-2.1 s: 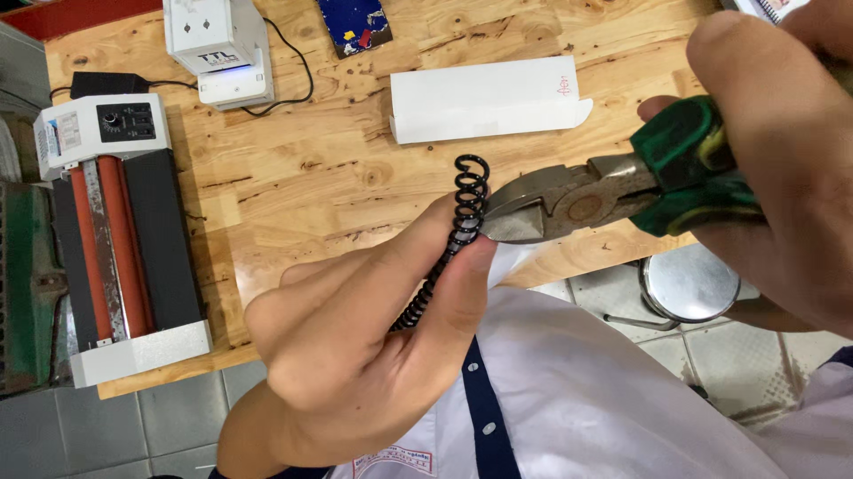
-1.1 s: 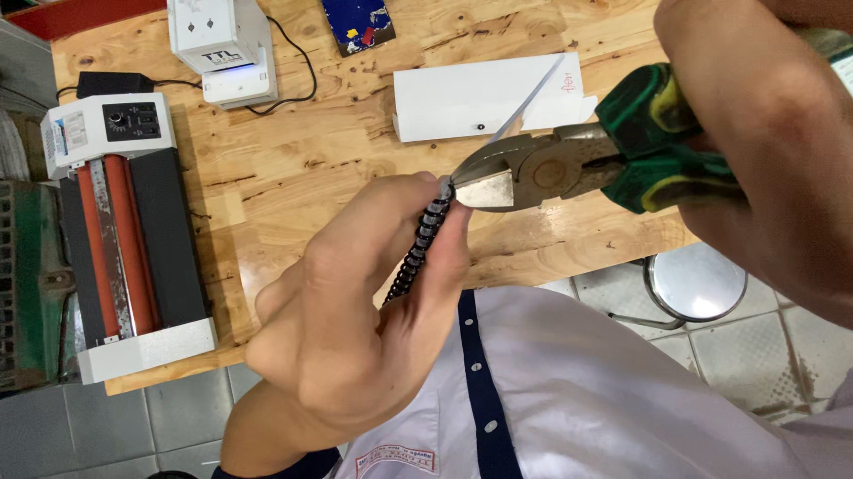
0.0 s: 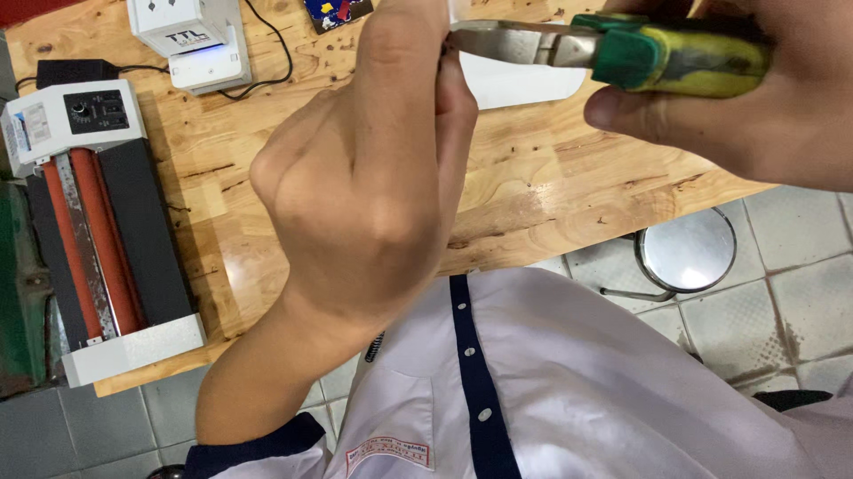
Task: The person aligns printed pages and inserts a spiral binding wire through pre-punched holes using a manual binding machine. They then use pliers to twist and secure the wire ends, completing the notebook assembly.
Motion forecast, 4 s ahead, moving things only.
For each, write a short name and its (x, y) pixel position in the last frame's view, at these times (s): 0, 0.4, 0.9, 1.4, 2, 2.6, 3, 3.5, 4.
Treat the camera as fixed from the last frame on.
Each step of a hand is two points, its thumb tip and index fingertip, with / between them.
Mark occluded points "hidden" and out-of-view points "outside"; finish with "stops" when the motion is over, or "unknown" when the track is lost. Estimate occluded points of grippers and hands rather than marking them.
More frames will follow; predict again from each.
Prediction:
green-handled cutting pliers: (613, 51) (541, 90) (553, 194) (551, 240) (577, 206) (573, 207) (569, 209) stops
spiral-bound notebook: (400, 253) (412, 213) (428, 283) (489, 200) (471, 236) (450, 245) (431, 252) stops
left hand: (395, 98)/outside (407, 81)/(394, 28) (475, 153)/(468, 121) (493, 200)/(490, 177) (498, 209)/(495, 189) (505, 219)/(505, 201) (504, 222)/(502, 212) (502, 222)/(499, 209) (503, 229)/(500, 216)
right hand: (600, 119)/(618, 48) (539, 156)/(576, 132) (516, 220)/(565, 261) (524, 257)/(534, 280) (561, 222)/(595, 207) (526, 224)/(514, 209) (532, 222)/(511, 209) (512, 218)/(508, 202) (508, 223)/(505, 211)

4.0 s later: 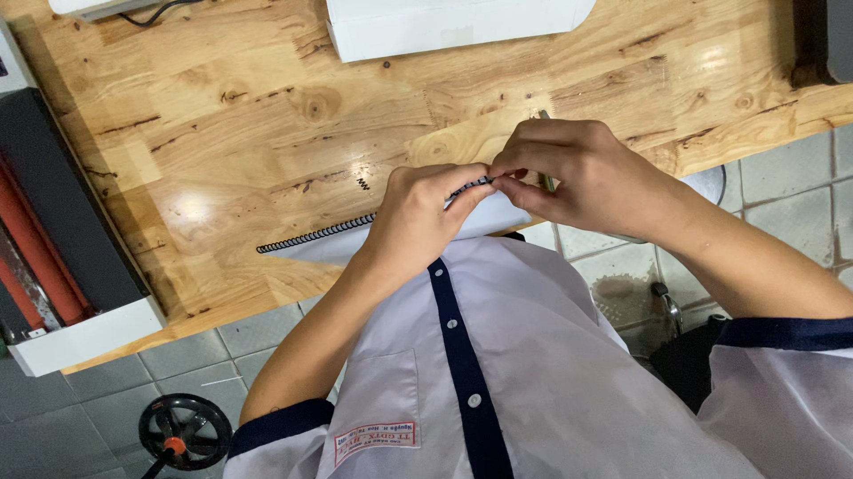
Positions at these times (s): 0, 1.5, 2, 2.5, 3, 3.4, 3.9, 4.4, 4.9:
spiral-bound notebook: (400, 224) (452, 232) (522, 261) outside outside outside outside outside outside
left hand: (492, 190)/(487, 173) (469, 226)/(473, 208) (527, 264)/(537, 236) outside outside outside outside outside outside
right hand: (498, 186)/(494, 171) (484, 247)/(488, 222) (540, 269)/(542, 240) outside outside outside outside outside outside

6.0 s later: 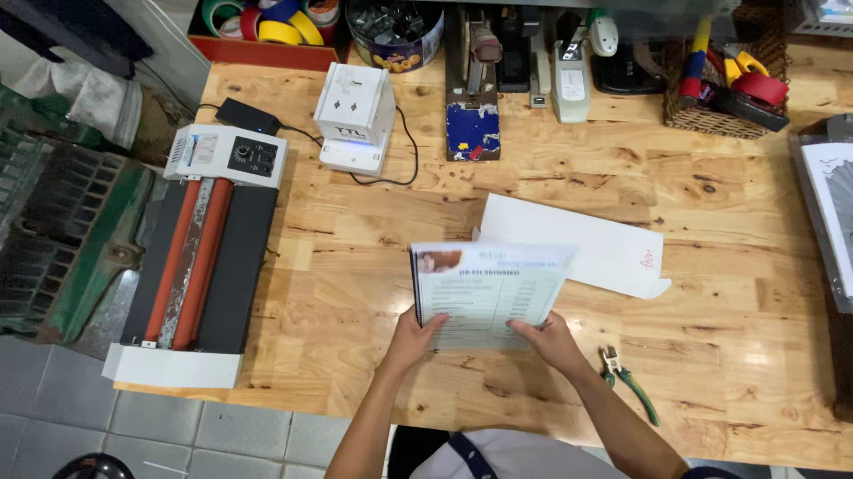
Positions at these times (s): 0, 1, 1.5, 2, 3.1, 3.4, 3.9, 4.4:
spiral-bound notebook: (486, 295) (323, 243) (276, 261) (260, 264) outside (377, 472) (361, 439) (374, 428)
spiral-bound notebook: (482, 290) (301, 228) (261, 247) (247, 254) outside (353, 475) (338, 443) (351, 432)
printed sheet with red title in clear plastic sleeve: hidden hidden hidden hidden (427, 318) (420, 316) (412, 320) (400, 309)
left hand: (448, 314)/(445, 300) (324, 305)/(320, 295) (271, 318)/(267, 307) (252, 339)/(240, 322) outside outside outside outside/(350, 477)
right hand: (515, 320)/(513, 309) (401, 37)/(413, 39) unknown

